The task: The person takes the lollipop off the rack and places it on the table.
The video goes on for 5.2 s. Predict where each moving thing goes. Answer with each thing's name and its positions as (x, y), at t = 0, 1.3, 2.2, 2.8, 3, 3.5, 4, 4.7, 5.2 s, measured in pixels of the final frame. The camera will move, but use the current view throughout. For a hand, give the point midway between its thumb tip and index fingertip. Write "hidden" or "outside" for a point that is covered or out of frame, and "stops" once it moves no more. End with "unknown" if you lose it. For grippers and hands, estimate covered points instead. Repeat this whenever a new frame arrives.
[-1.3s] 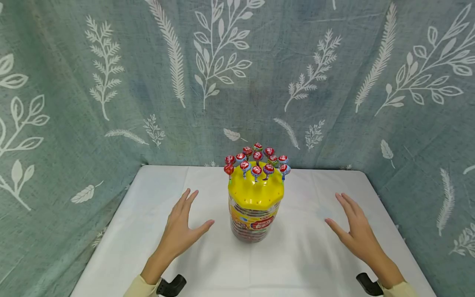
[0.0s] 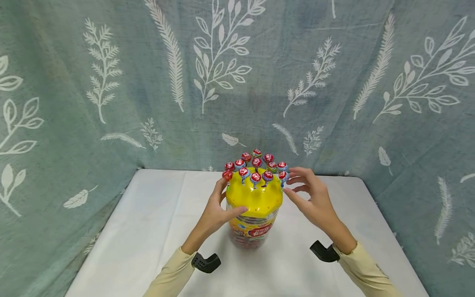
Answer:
blue-wrapped lollipop: (284, 177) (292, 168) (292, 173) (288, 181) (286, 186) (284, 190) hidden hidden hidden
right hand: (279, 181) (283, 170) (280, 173) (277, 182) (275, 185) (272, 190) (269, 194) (269, 188) (275, 179)

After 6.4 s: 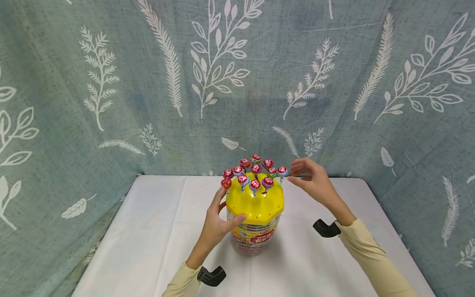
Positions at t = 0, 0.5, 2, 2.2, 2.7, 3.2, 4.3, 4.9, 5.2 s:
light blue-wrapped lollipop: (282, 172) (282, 172) (282, 172) (284, 170) (291, 166) (295, 170) (296, 183) (291, 191) (289, 195)
right hand: (281, 171) (280, 171) (273, 173) (275, 171) (282, 168) (284, 170) (286, 183) (283, 191) (282, 195)

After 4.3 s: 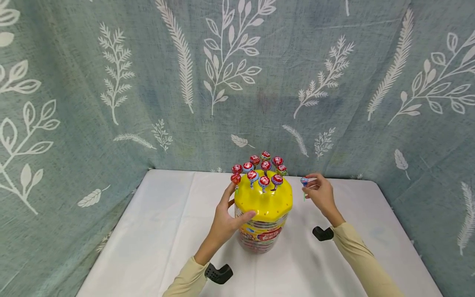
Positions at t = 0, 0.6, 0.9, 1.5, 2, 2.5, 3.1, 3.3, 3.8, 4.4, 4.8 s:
light blue-wrapped lollipop: (305, 182) (300, 190) (298, 194) (298, 198) stops
right hand: (295, 182) (291, 190) (290, 194) (290, 196) (292, 190) (293, 176) (291, 170) (290, 169) (285, 171) (275, 174) (273, 173)

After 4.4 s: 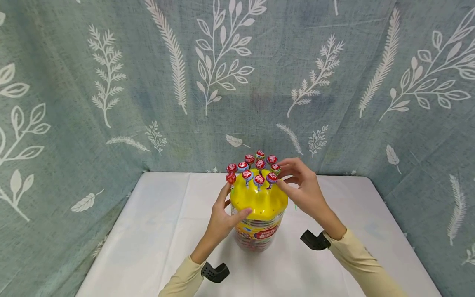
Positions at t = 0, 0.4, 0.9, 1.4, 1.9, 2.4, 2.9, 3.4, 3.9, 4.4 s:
green-wrapped lollipop: (275, 169) (276, 168) (279, 165) (290, 159) (295, 162) (299, 167) (303, 173) (305, 177) (306, 183) (306, 189)
right hand: (269, 172) (267, 171) (270, 167) (281, 162) (287, 166) (291, 169) (294, 174) (296, 179) (297, 184) (297, 190)

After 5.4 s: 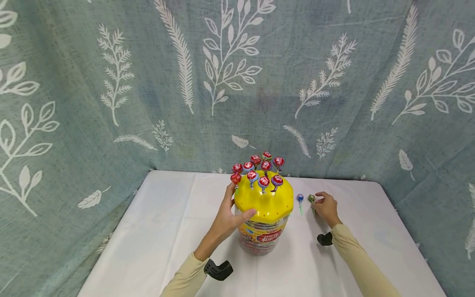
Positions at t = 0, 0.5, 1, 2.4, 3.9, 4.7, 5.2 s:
purple-wrapped lollipop: (278, 163) (278, 163) (278, 163) (278, 163) (278, 164) (287, 158) (304, 161)
right hand: (305, 199) (306, 193) (306, 184) (293, 172) (269, 166) (279, 160) (295, 164)

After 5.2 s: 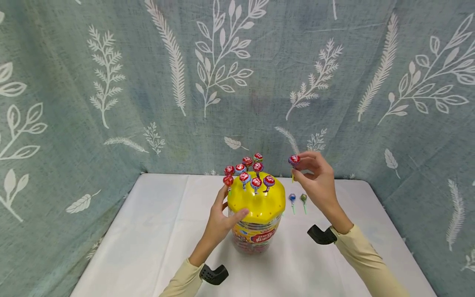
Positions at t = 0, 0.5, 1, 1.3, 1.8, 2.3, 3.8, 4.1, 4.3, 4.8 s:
purple-wrapped lollipop: (295, 161) (306, 166) (314, 172) (316, 178) (320, 186) (319, 190) (317, 199) stops
right hand: (286, 164) (298, 168) (305, 174) (308, 179) (311, 186) (311, 191) (313, 196) (313, 191) (313, 187) (309, 182)

